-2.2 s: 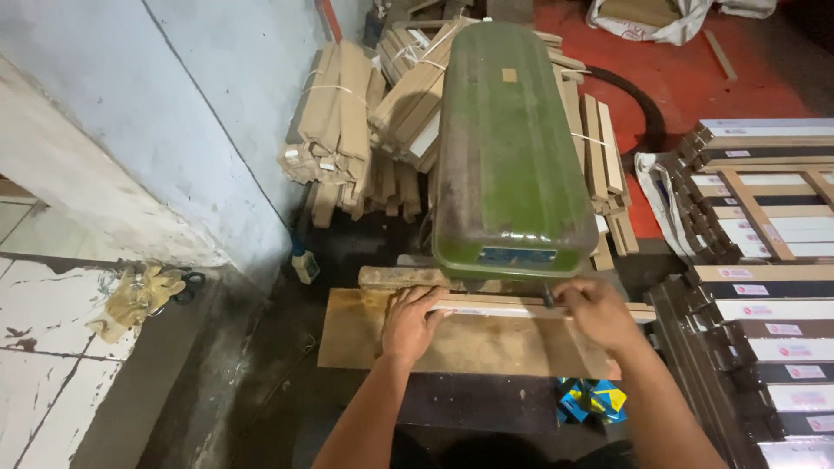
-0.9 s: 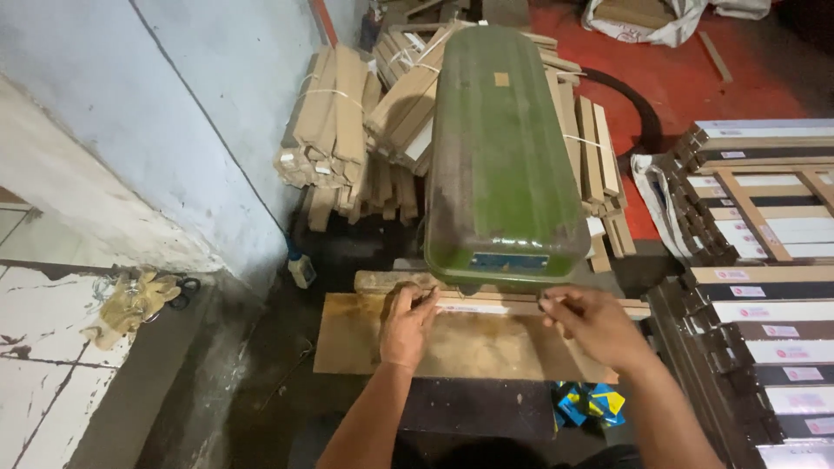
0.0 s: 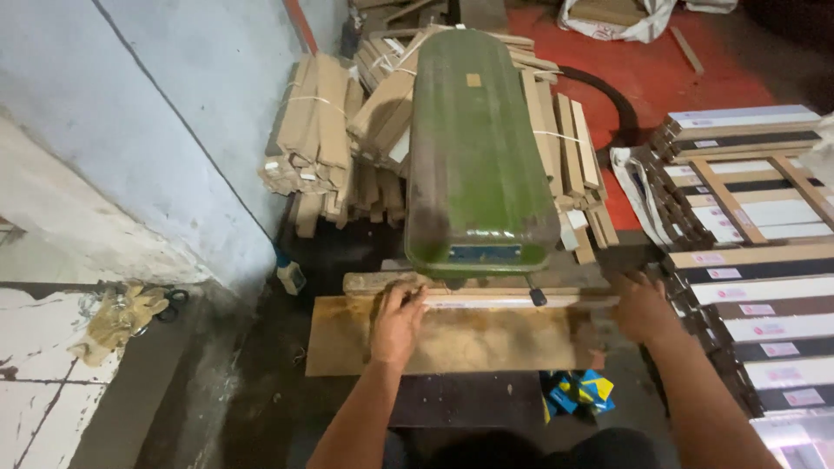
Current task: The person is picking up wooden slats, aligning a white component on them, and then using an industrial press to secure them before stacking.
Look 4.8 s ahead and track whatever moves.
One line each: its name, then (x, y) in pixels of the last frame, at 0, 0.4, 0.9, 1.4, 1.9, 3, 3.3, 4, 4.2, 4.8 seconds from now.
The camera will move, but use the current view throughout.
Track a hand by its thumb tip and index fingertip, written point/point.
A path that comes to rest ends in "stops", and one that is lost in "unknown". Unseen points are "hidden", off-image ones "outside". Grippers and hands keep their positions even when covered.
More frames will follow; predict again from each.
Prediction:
white-faced wooden slat bundle: (511, 300) (478, 314) (400, 308) (390, 309) (390, 309) (388, 308) (388, 306) (389, 305) (388, 304) (383, 334)
press feed lever with black knobs: (536, 293) (536, 293) (536, 293) (536, 293) (535, 299) (536, 301) (531, 297) (549, 279) (528, 294) (565, 270)
left hand: (425, 309)/(427, 289) (386, 320)/(384, 306) (315, 315)/(320, 287) (445, 314)/(439, 293) (447, 313)/(439, 296) (445, 310)/(444, 292) (443, 309)/(442, 292) (443, 308)/(440, 294) (443, 306)/(442, 290) (397, 341)/(408, 316)
right hand: (610, 305)/(610, 281) (578, 316)/(571, 300) (473, 317)/(477, 299) (478, 315)/(489, 295) (543, 293)/(531, 314) (542, 299)/(529, 304) (535, 302)/(525, 303) (526, 273)/(521, 277) (546, 291)/(528, 296) (480, 370)/(482, 341)

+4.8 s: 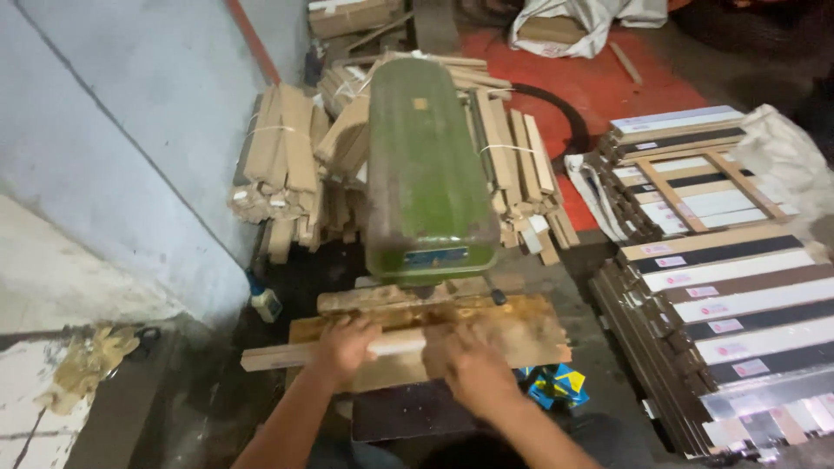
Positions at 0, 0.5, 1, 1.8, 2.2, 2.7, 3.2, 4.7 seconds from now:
white-faced wooden slat bundle: (358, 349) (524, 413) outside outside outside outside outside hidden
black-faced wooden slat bundle: hidden hidden outside outside outside (815, 395) (823, 404) (430, 316)
left hand: (372, 355)/(381, 330) outside outside outside outside (682, 418)/(674, 402) (725, 413)/(690, 403) (325, 332)/(325, 329)
right hand: (452, 373)/(451, 344) outside outside outside outside (748, 399)/(729, 422) (774, 408)/(755, 423) (530, 310)/(536, 304)

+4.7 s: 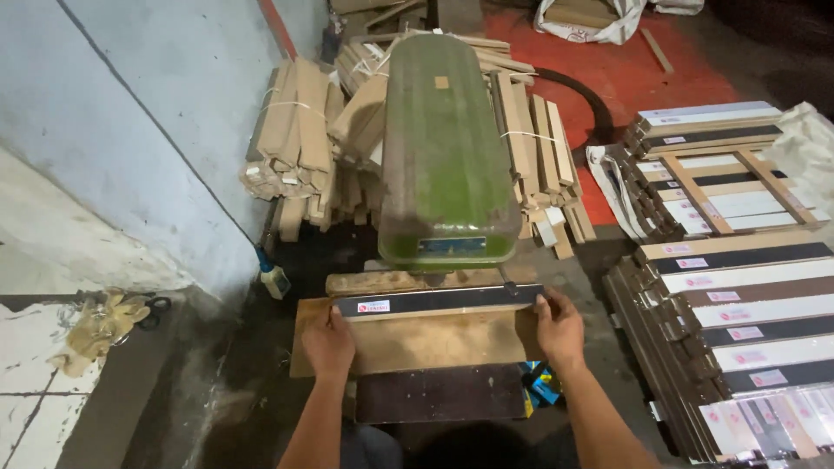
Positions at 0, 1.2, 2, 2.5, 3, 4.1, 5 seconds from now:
press feed lever with black knobs: (508, 285) (508, 285) (509, 285) (531, 251) (528, 187) (528, 255) (535, 220)
left hand: (331, 310)/(332, 307) (327, 300)/(327, 297) (409, 313)/(417, 296) stops
right hand: (540, 301)/(546, 296) (542, 298)/(541, 291) (513, 287)/(506, 294) (495, 251)/(499, 238) (531, 192)/(518, 172) (526, 264)/(526, 255) (521, 225)/(516, 209)

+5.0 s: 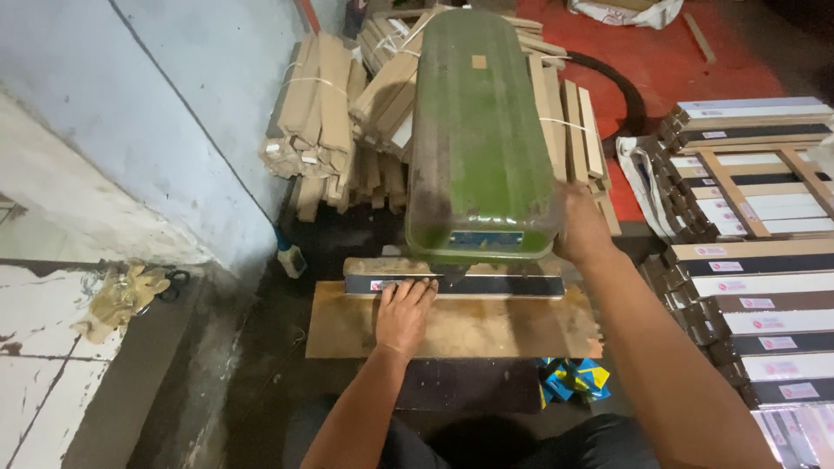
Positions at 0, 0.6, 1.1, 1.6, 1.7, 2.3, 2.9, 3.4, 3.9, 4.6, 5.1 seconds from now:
black-faced wooden slat bundle: (453, 285) (454, 284) (484, 291) (502, 286) stops
press feed lever with black knobs: (563, 215) (537, 280) (537, 280) (537, 280) (537, 280) (537, 280) (527, 281) (563, 246) (567, 221) (553, 258) (564, 200)
left hand: (425, 305)/(434, 286) (351, 288)/(334, 286) (373, 293)/(375, 301) (392, 287)/(393, 289) (394, 287)/(395, 290) (394, 287)/(394, 286) (434, 307)/(435, 287) (435, 313)/(435, 286) (434, 310)/(436, 286) (437, 311)/(440, 288) (432, 316)/(439, 286)
right hand: (548, 219)/(544, 201) (555, 293)/(558, 294) (593, 297)/(587, 302) (614, 297)/(611, 297) (613, 294)/(611, 297) (615, 293)/(612, 295) (524, 282)/(537, 312) (534, 206)/(531, 200) (570, 232)/(566, 212) (556, 266)/(549, 255) (563, 187)/(563, 182)

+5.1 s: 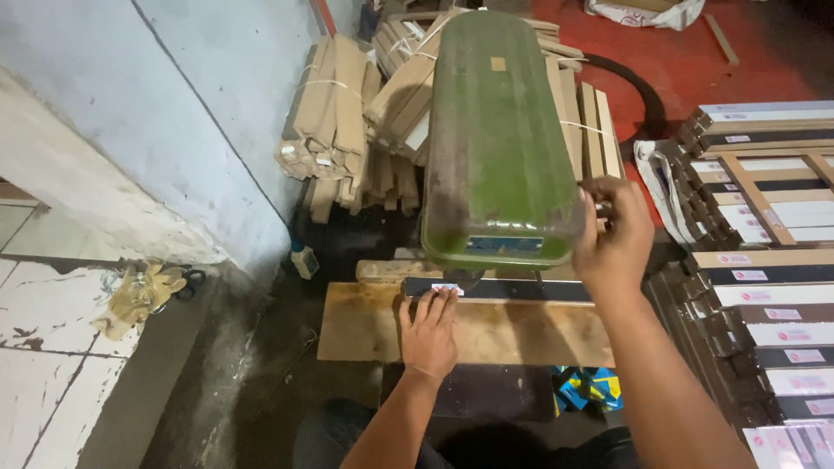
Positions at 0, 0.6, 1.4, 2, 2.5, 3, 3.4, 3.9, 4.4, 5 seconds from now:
black-faced wooden slat bundle: (515, 290) (515, 291) (556, 295) (560, 293) stops
press feed lever with black knobs: (586, 206) (549, 283) (549, 290) (549, 290) (547, 289) (571, 253) (584, 185) (572, 272) (588, 243) (578, 193)
left hand: (446, 321)/(454, 291) (448, 316)/(455, 291) (442, 294)/(451, 305) (447, 289)/(454, 298) (453, 291)/(452, 298) stops
right hand: (587, 192)/(587, 188) (571, 277)/(548, 291) (680, 301)/(668, 309) (675, 302)/(676, 304) (551, 294)/(556, 325) (526, 183)/(513, 185) (591, 183)/(579, 167) (580, 288)/(570, 274) (587, 247)/(586, 234) (561, 178)/(562, 165)

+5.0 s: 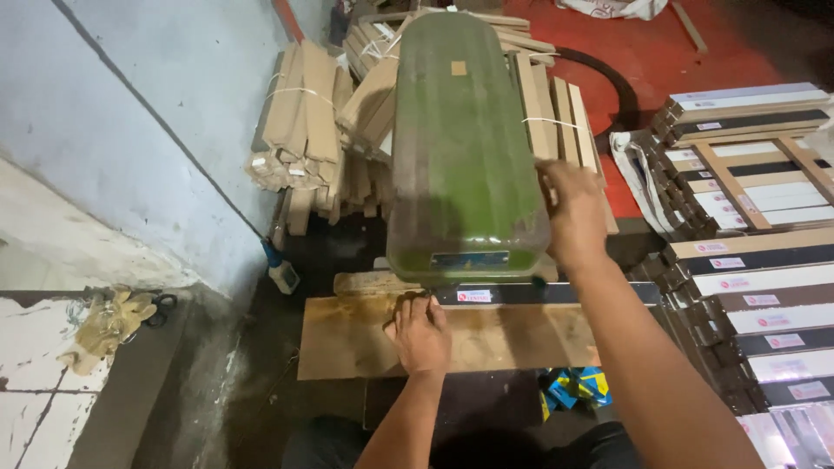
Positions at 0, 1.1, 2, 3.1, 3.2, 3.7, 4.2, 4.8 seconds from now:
black-faced wooden slat bundle: (543, 294) (481, 308) (399, 299) stops
press feed lever with black knobs: (549, 195) (526, 291) (526, 291) (553, 208) (548, 174) (549, 263) (540, 275) (552, 209)
left hand: (433, 298)/(430, 307) (368, 320)/(374, 323) (276, 306)/(271, 301) (430, 327)/(428, 297) stops
right hand: (531, 181)/(530, 168) (596, 323)/(595, 320) (510, 303)/(509, 311) (515, 168)/(503, 168) (534, 161)/(521, 154) (558, 278)/(550, 261) (546, 292)/(541, 274) (555, 205)/(554, 192)

